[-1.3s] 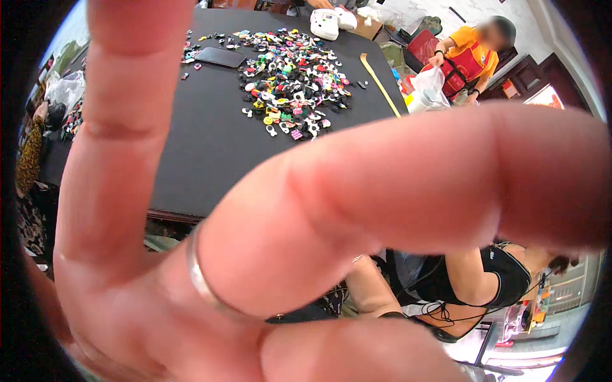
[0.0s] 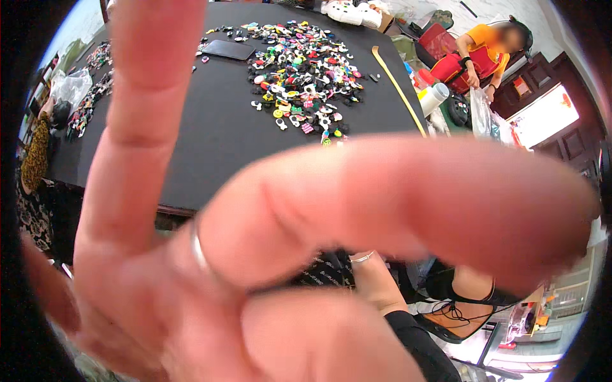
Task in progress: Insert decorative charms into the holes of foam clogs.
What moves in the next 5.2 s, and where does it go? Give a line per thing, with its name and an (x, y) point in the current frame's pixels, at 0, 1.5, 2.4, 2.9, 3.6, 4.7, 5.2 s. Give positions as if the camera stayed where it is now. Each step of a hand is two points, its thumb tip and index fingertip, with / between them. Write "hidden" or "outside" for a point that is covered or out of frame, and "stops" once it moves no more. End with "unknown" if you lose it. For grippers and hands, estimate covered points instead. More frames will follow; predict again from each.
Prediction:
green woven sack: (170, 222) (165, 275) (143, 281) (127, 267) (131, 283) stops
clear plastic slipper bag: hidden hidden hidden hidden hidden (113, 289) (170, 130)
white clog with star charm: hidden hidden hidden hidden hidden (73, 287) (136, 134)
white clog with red and pink charms: hidden hidden hidden hidden hidden (129, 270) (198, 114)
left hand: (44, 217)/(87, 137) (171, 313)/(171, 312) (184, 305)/(178, 303) (177, 273)/(166, 272) (176, 263)/(174, 262) unknown
right hand: (313, 182)/(319, 180) (342, 173)/(344, 168) (337, 172)/(339, 166) (342, 173)/(343, 169) unknown

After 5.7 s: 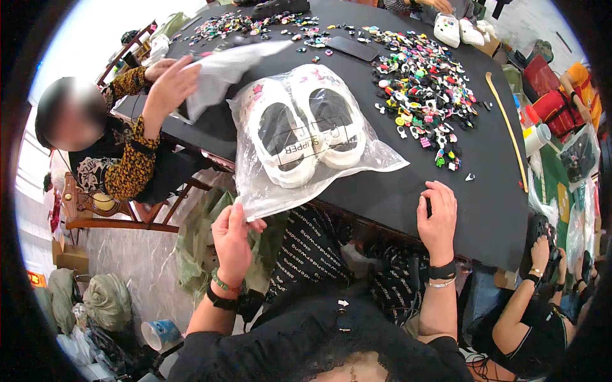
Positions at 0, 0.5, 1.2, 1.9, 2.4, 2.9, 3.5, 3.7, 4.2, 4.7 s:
white clog with star charm: (277, 134) (276, 137) (275, 137) (273, 140) (277, 138) (275, 138) (272, 137) (281, 131) (280, 122) (274, 121)
left hand: (237, 204)/(251, 213) (248, 217)/(259, 235) (245, 221)/(252, 241) (246, 223)/(255, 239) (231, 214)/(237, 233) (229, 211)/(234, 224) (297, 215)/(295, 196) (295, 208)/(293, 191) (270, 189)/(274, 170) (287, 173)/(289, 160)
right hand: (425, 199)/(427, 197) (385, 206)/(379, 208) (333, 194)/(322, 217) (261, 224)/(261, 242) (348, 188)/(342, 206) (383, 173)/(368, 191) (321, 195)/(313, 212) (318, 195)/(313, 212) (322, 207)/(315, 224) (311, 194)/(311, 173)

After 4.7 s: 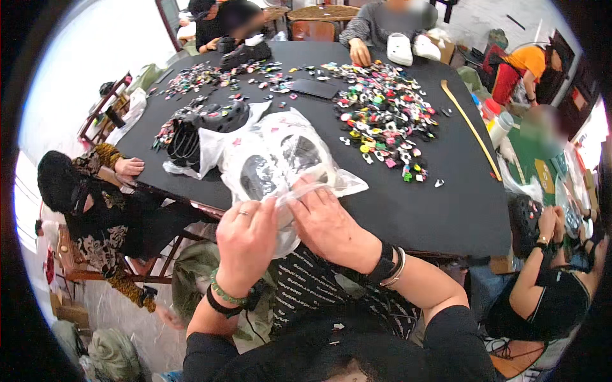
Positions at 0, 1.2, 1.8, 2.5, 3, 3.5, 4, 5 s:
clear plastic slipper bag: (285, 177) (295, 197) (309, 204) (308, 217) (314, 219) (316, 223) (309, 207) (320, 213)
white clog with star charm: (253, 167) (270, 205) (282, 221) (283, 226) (289, 238) (289, 233) (285, 225) (311, 239)
white clog with red and pink charms: (301, 155) (307, 170) (318, 179) (320, 187) (332, 208) (347, 199) (322, 183) (341, 193)
pink and black charm: hidden (289, 144) (306, 159) (309, 160) (309, 160) (308, 161) (308, 161) (325, 170)
left hand: (271, 210)/(271, 199) (221, 202)/(229, 199) (271, 150)/(255, 151) (327, 147)/(329, 129) (374, 229)/(388, 208) (373, 203)/(376, 197) (291, 125)/(287, 114) (281, 176)/(267, 167)
right hand: (296, 226)/(292, 207) (320, 228)/(310, 213) (339, 239)/(333, 232) (337, 246)/(332, 238) (327, 248)/(323, 241) (331, 243)/(331, 240) (334, 244)/(332, 237) (376, 264)/(376, 251)

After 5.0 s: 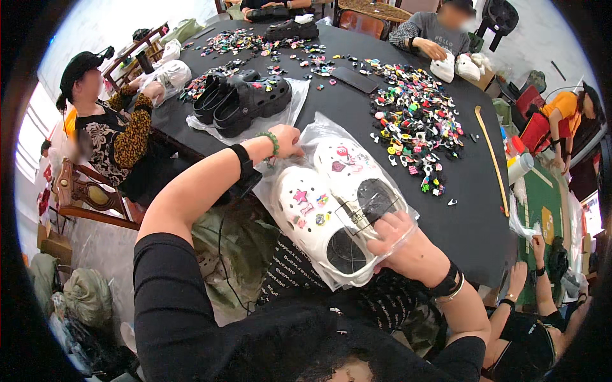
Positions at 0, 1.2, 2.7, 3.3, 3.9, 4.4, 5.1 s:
clear plastic slipper bag: (335, 201) (337, 188) (332, 229) stops
white clog with star charm: (320, 224) (423, 191) (345, 148) stops
white clog with red and pink charms: (361, 186) (468, 204) (361, 193) (364, 200) stops
pink and black charm: (352, 160) hidden (383, 188) (394, 189) hidden hidden hidden
pink cherry charm: hidden hidden (366, 203) (375, 208) (377, 209) stops
left hand: (303, 156)/(292, 144) (311, 134)/(302, 123) (357, 199)/(349, 187) (372, 183)/(381, 187) (376, 185)/(383, 191) (384, 196)/(389, 196) (382, 182)/(388, 192)
right hand: (377, 263)/(381, 250) (449, 256)/(476, 235) (392, 208)/(401, 204) (400, 195)/(401, 180) (396, 199)/(396, 194) (392, 198)/(395, 191) (398, 195)/(400, 191)

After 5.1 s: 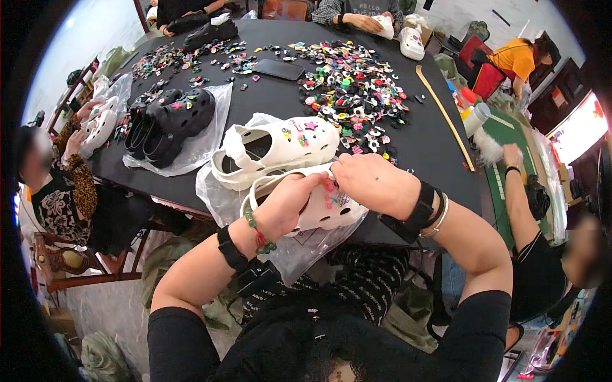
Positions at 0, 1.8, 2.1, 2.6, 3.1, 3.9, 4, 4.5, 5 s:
white clog with red and pink charms: (311, 201) (320, 198) (321, 196) (320, 196) (323, 193) (320, 193) (317, 195) stops
left hand: (323, 175)/(334, 183) (329, 177)/(333, 186) (328, 178)/(334, 183) (328, 173)/(333, 184) (316, 182)/(313, 193) (332, 181)/(330, 187) (332, 181)/(329, 186) (328, 188)/(330, 195) (328, 183)/(330, 191)
right hand: (345, 184)/(346, 179) (376, 173)/(389, 173) (384, 162)/(396, 164) (338, 212)/(348, 195) (330, 204)/(333, 189) (339, 206)/(339, 187) (338, 208)/(340, 188) (338, 209)/(343, 192) (334, 210)/(340, 193)

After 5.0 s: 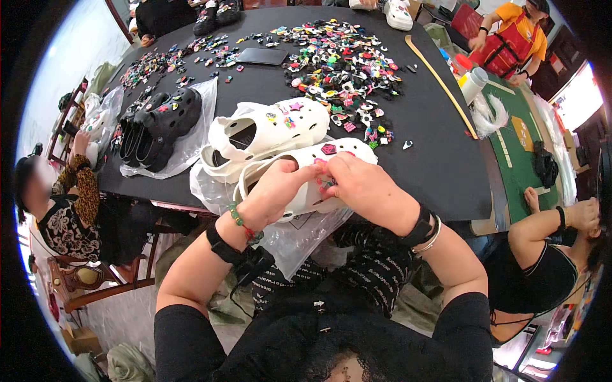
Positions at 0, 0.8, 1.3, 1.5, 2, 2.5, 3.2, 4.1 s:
white clog with star charm: (268, 134) (268, 134) (268, 134) (268, 134) (268, 134) (268, 134) (271, 129) (284, 134)
white clog with red and pink charms: (308, 180) (308, 179) (309, 181) (307, 181) (309, 181) (312, 179) (296, 186) (300, 190)
pink cherry charm: (325, 184) hidden hidden hidden (362, 139) (376, 132) hidden hidden
left hand: (319, 164)/(323, 172) (317, 167)/(326, 174) (319, 163)/(326, 176) (322, 161)/(328, 173) (323, 164)/(324, 169) (311, 173)/(295, 180) (250, 143)/(237, 119) (292, 126)/(301, 120)
right hand: (328, 192)/(332, 173) (329, 197)/(326, 188) (329, 193)/(326, 178) (330, 196)/(330, 185) (360, 144)/(369, 144) (372, 133)/(388, 136) (337, 190)/(362, 158) (341, 189)/(365, 160)

